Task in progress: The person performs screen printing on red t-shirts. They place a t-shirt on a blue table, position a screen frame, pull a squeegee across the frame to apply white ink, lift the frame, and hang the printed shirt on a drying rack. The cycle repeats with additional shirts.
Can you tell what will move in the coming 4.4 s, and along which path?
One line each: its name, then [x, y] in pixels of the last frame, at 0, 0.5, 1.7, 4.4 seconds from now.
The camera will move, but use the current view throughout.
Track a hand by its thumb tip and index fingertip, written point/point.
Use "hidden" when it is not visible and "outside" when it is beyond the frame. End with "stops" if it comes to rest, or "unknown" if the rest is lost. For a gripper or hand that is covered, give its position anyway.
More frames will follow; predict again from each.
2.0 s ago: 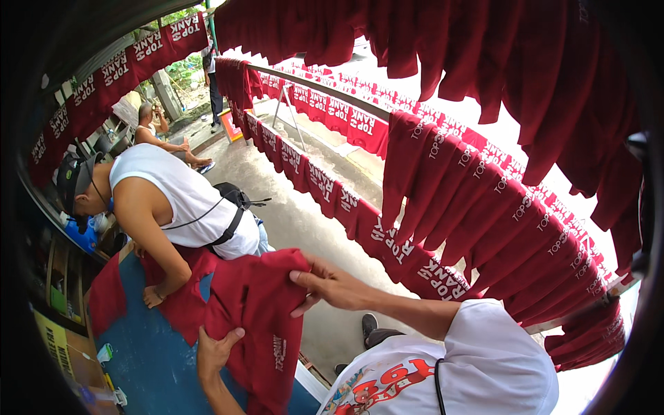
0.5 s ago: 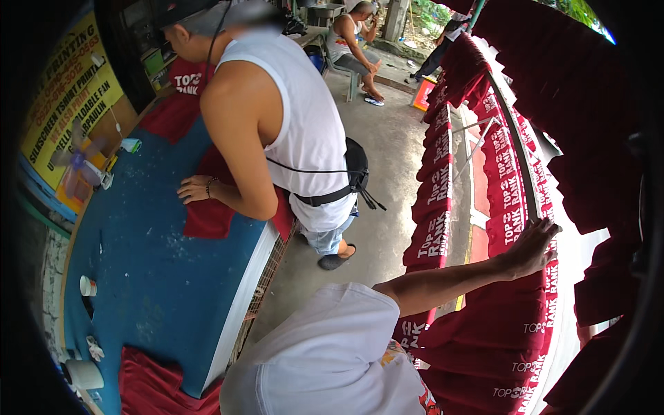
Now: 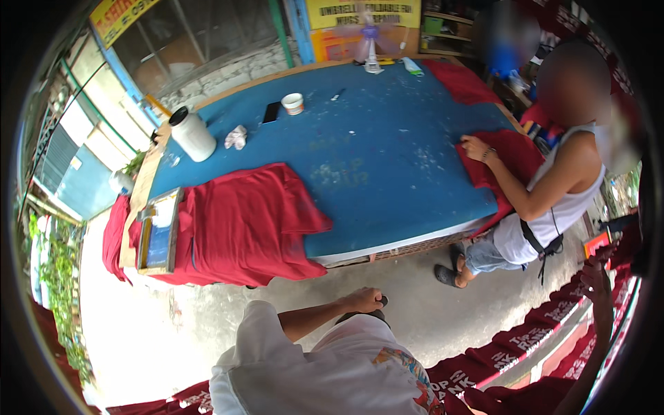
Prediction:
left hand: [382, 307]/[379, 301] [288, 319]/[286, 313] [187, 357]/[191, 361] [232, 178]/[232, 163]
right hand: [598, 283]/[594, 275] [341, 246]/[345, 222] [137, 218]/[136, 209] [264, 173]/[273, 159]

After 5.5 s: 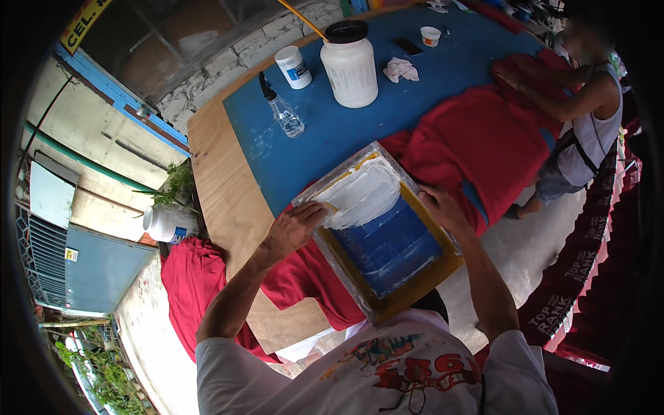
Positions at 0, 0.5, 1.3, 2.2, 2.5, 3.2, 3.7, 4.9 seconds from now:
small ink squeegee: [324, 209] [361, 186] [373, 194] [327, 208] [330, 202] [351, 179] [316, 215] [314, 214]
left hand: [310, 228]/[326, 210] [355, 198]/[363, 178] [356, 207]/[377, 198] [307, 226]/[328, 213] [305, 221]/[329, 202] [329, 193]/[351, 182] [299, 230]/[319, 210] [295, 236]/[315, 215]

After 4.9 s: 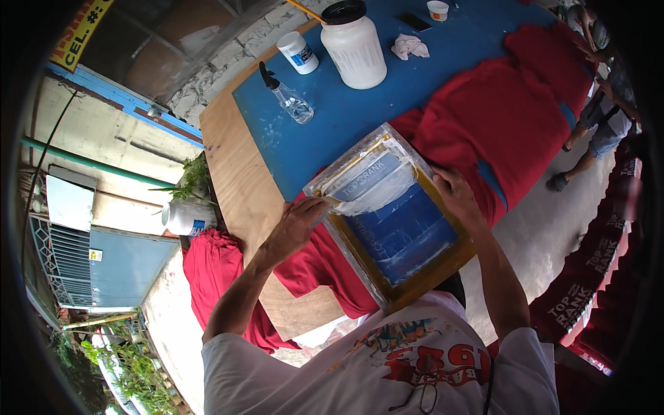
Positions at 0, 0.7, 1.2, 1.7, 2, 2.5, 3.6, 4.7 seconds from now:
screen printing frame: [390, 217] [393, 217] [403, 207] [502, 166] [520, 141] [499, 120] [512, 121] [507, 123]
small ink squeegee: [326, 201] [326, 217] [321, 214] [433, 144] [468, 114] [434, 123] [466, 111] [469, 86]
left hand: [307, 224]/[326, 202] [325, 227]/[324, 212] [311, 227]/[316, 210] [423, 152]/[421, 139] [462, 119]/[457, 111] [434, 129]/[425, 119] [468, 117]/[458, 112] [475, 96]/[470, 85]
right hand: [436, 177]/[432, 166] [438, 177]/[445, 171] [446, 177]/[441, 163] [548, 142]/[537, 134] [556, 121]/[549, 120] [530, 101]/[518, 95] [535, 110]/[527, 99] [530, 102]/[524, 100]

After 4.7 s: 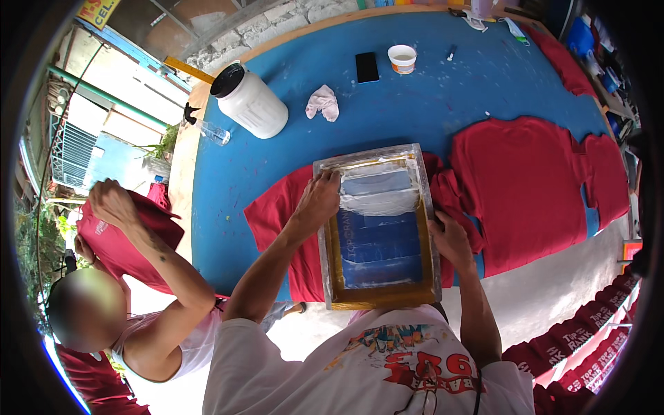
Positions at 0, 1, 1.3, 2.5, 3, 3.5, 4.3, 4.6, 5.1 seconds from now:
small ink squeegee: [332, 176] [399, 173] [347, 186] [393, 175] [371, 181] [338, 187] [398, 173] [343, 184] [322, 191]
left hand: [334, 189]/[336, 175] [373, 185]/[398, 179] [320, 203]/[346, 192] [368, 181]/[394, 179] [343, 192]/[369, 189] [323, 197]/[342, 192] [377, 181]/[399, 181] [318, 195]/[342, 191] [320, 202]/[319, 184]

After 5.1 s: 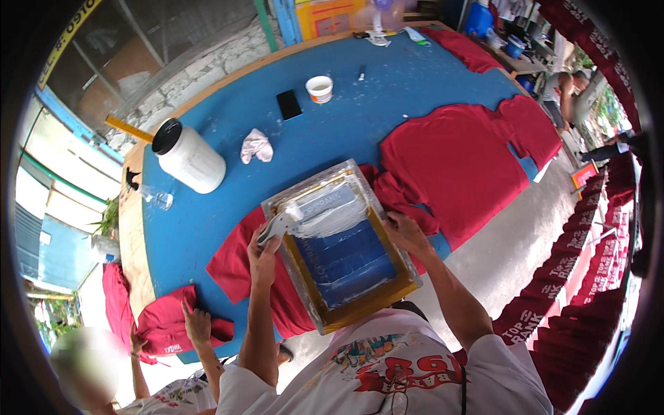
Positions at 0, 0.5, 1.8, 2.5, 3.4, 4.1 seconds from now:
screen printing frame: [339, 245] [347, 240] [458, 167] [446, 173] stops
small ink squeegee: [276, 227] [282, 232] [421, 149] [443, 135] [441, 127] [423, 140]
left hand: [277, 238]/[272, 221] [274, 245]/[276, 226] [419, 155]/[410, 149] [441, 143]/[440, 127] [431, 136]/[443, 129] [411, 154]/[425, 145]
right hand: [384, 222]/[387, 219] [388, 216]/[385, 208] [481, 148]/[475, 148] [471, 154]/[465, 152] [472, 153]/[467, 150] [474, 150]/[469, 148]

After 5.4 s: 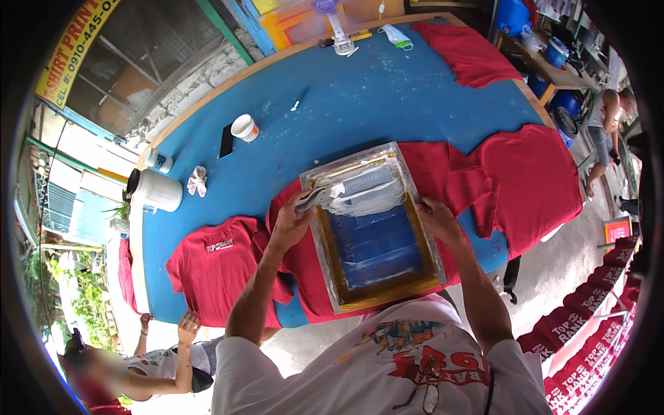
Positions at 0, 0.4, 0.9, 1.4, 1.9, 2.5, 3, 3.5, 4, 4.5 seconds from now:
screen printing frame: [371, 228] [373, 229] [430, 220] [539, 227] [534, 195] [532, 190] stops
small ink squeegee: [317, 197] [315, 208] [360, 197] [513, 192] [505, 174] [509, 172] [501, 148] [504, 139] [535, 143] [533, 147]
left hand: [312, 210]/[311, 193] [305, 217]/[307, 209] [348, 211]/[351, 198] [506, 199]/[502, 189] [503, 178]/[495, 171] [511, 176]/[502, 171] [503, 147]/[494, 151] [505, 137]/[499, 138] [538, 154]/[536, 146] [527, 162]/[536, 154]
right hand: [417, 204]/[418, 201] [413, 204]/[414, 197] [477, 200]/[471, 187] [572, 216]/[567, 208] [558, 181]/[552, 174] [553, 175]/[546, 169] stops

